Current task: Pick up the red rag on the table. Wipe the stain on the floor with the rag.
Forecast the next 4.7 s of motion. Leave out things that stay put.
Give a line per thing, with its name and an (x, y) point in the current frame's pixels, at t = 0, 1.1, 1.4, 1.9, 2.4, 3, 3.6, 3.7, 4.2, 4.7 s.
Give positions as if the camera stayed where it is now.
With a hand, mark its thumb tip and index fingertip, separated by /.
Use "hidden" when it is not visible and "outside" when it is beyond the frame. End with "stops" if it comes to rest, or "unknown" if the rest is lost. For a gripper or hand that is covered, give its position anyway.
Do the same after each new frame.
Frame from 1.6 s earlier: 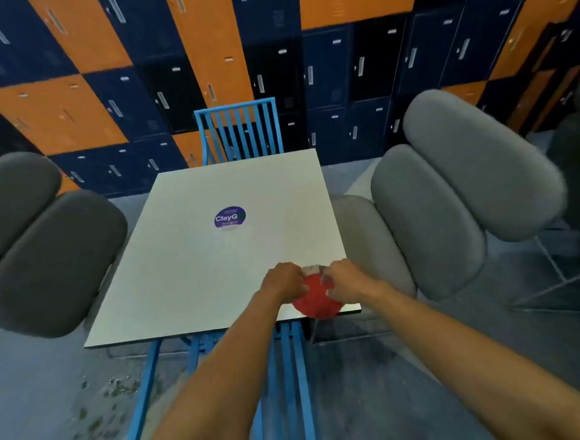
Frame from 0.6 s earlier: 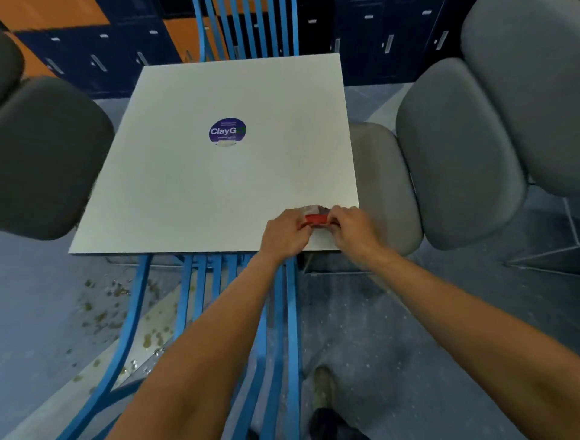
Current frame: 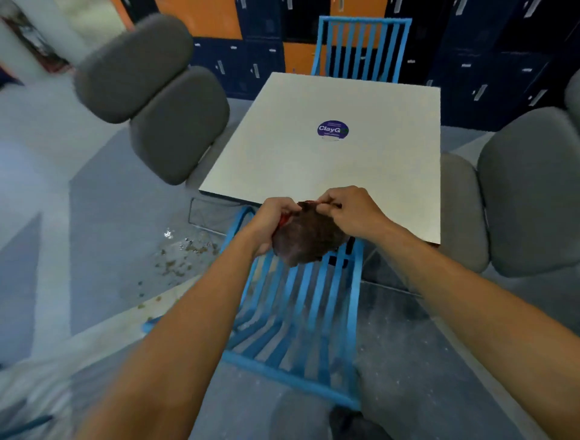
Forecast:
red rag with brown underside: (308, 234) (43, 335) (80, 326) (115, 325) (188, 324) (208, 341) (208, 343) (196, 341) (186, 339) (190, 343)
left hand: (297, 213)/(299, 223) (40, 323)/(39, 329) (75, 335)/(88, 323) (119, 328)/(125, 331) (186, 323)/(193, 323) (208, 350)/(217, 337) (208, 351)/(218, 340) (194, 350)/(204, 341) (185, 352)/(195, 340) (188, 357)/(199, 347)
right hand: (319, 207)/(316, 208) (60, 325)/(70, 324) (86, 322)/(93, 322) (113, 323)/(110, 325) (186, 324)/(185, 326) (210, 341)/(212, 339) (214, 330)/(217, 326) (214, 332)/(217, 327) (208, 332)/(211, 327) (212, 332)/(216, 327)

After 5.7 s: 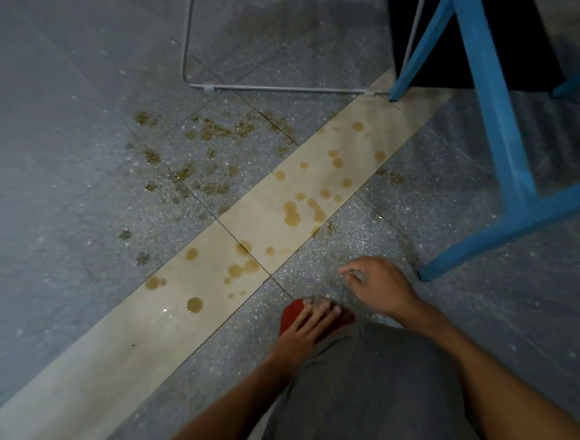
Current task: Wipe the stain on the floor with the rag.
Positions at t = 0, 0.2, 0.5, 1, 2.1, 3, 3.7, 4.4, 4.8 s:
red rag with brown underside: (315, 320) (239, 327) (233, 358) (228, 346) (159, 330) (249, 312) (250, 325) (183, 301) (196, 357)
left hand: (331, 343)/(336, 312) (263, 333)/(256, 302) (255, 370)/(247, 334) (251, 354)/(241, 321) (182, 326)/(165, 301) (273, 317)/(262, 285) (268, 340)/(270, 304) (209, 298)/(187, 273) (221, 361)/(206, 327)
right hand: (348, 274)/(339, 270) (339, 268)/(330, 264) (304, 269)/(295, 264) (279, 271)/(272, 261) (271, 266)/(262, 255) (289, 265)/(282, 251) (330, 263)/(322, 249) (302, 276)/(294, 261) (282, 272)/(273, 259)

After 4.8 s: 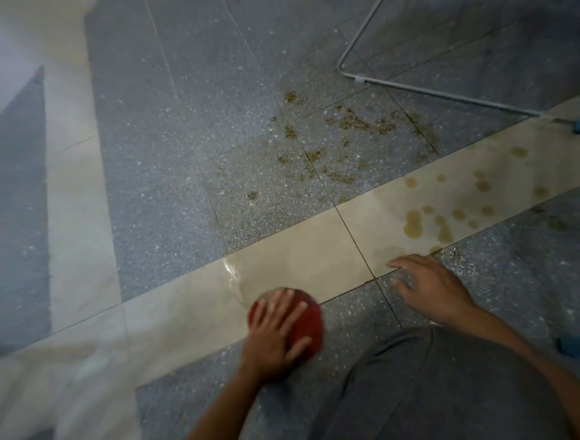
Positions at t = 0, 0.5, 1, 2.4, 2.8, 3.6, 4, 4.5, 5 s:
red rag with brown underside: (286, 325) (390, 293) (374, 256) (410, 307) (454, 278) (441, 252) outside hidden outside
left hand: (307, 338)/(301, 302) (416, 310)/(412, 276) (399, 254)/(373, 230) (422, 330)/(440, 304) (481, 295)/(484, 263) (465, 229)/(465, 235) unknown
right hand: (398, 279)/(390, 263) (434, 285)/(429, 267) (479, 297)/(477, 278) (515, 308)/(518, 287) (504, 311)/(506, 291) (500, 208)/(472, 234) unknown

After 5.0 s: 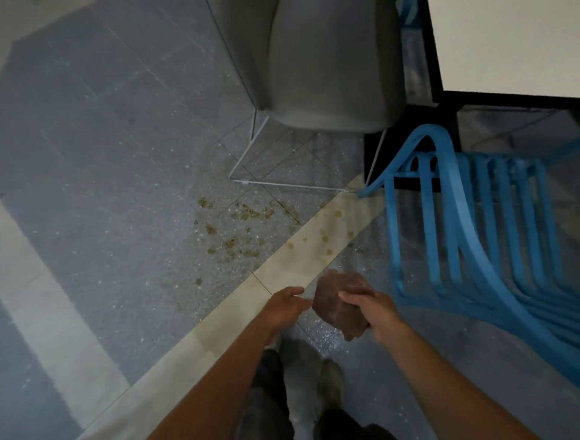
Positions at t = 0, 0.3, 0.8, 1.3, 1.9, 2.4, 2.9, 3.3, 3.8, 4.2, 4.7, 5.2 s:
red rag with brown underside: (343, 303) (352, 285) (364, 264) (338, 270) (335, 273) (341, 268) (340, 252) (342, 231) (333, 227) (332, 216) (316, 258) (340, 234)
left hand: (313, 302)/(306, 292) (298, 277)/(299, 277) (316, 254)/(319, 252) (331, 247)/(333, 247) (330, 267)/(333, 260) (326, 257)/(329, 246) (318, 244)/(318, 234) (317, 243)/(317, 227) (308, 238)/(307, 222) (302, 231)/(300, 214) (302, 235)/(302, 218) (291, 233)/(288, 216)
right hand: (337, 297)/(348, 294) (348, 285)/(358, 283) (359, 270)/(362, 273) (325, 275)/(332, 276) (323, 275)/(335, 267) (329, 269)/(343, 262) (329, 255)/(342, 246) (330, 233)/(342, 222) (323, 229)/(333, 219) (320, 218)/(332, 208) (306, 264)/(314, 251) (329, 237)/(339, 227)

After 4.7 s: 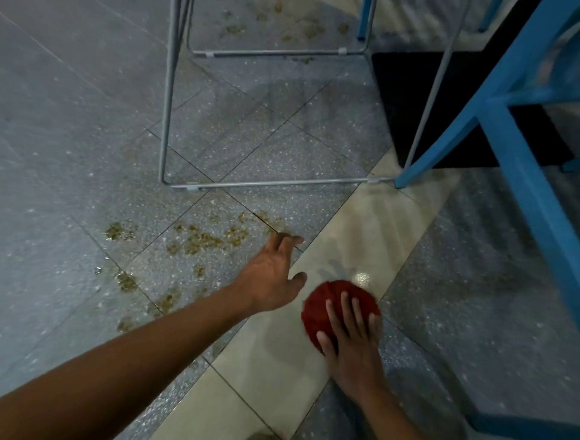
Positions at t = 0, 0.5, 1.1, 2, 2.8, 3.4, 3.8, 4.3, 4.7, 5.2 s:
red rag with brown underside: (340, 317) (377, 259) (325, 324) (383, 293) (294, 303) (284, 339) (230, 338) hidden hidden hidden
left hand: (305, 272)/(299, 235) (280, 270)/(269, 235) (322, 285)/(317, 242) (291, 289)/(283, 247) (242, 316)/(227, 275) (264, 322)/(252, 282) (231, 274)/(231, 272) unknown
right hand: (322, 332)/(334, 301) (357, 268)/(373, 245) (306, 345)/(315, 310) (360, 301)/(380, 277) (277, 322)/(281, 290) (272, 374)/(266, 347) (257, 325)/(240, 319) unknown

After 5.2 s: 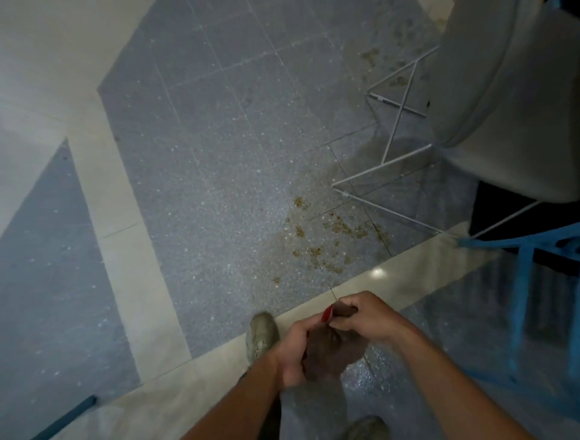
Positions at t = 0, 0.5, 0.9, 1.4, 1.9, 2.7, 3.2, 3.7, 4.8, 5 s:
red rag with brown underside: (333, 343) (273, 280) (271, 280) (277, 254) (280, 244) (290, 266) (290, 270) (288, 250) (295, 243) (304, 214)
left hand: (334, 320)/(351, 334) (277, 269)/(278, 277) (287, 299)/(286, 284) (285, 253)/(287, 239) (289, 251)/(294, 237) (297, 279)/(305, 265) (294, 284)/(306, 270) (294, 261)/(303, 247) (301, 254)/(311, 241) (317, 217)/(312, 201)
right hand: (331, 326)/(325, 319) (300, 256)/(302, 261) (305, 252)/(308, 254) (315, 239)/(316, 234) (321, 243)/(323, 238) (330, 248)/(332, 244) (333, 252)/(335, 248) (331, 238)/(333, 232) (346, 244)/(350, 236) (346, 247)/(350, 239)

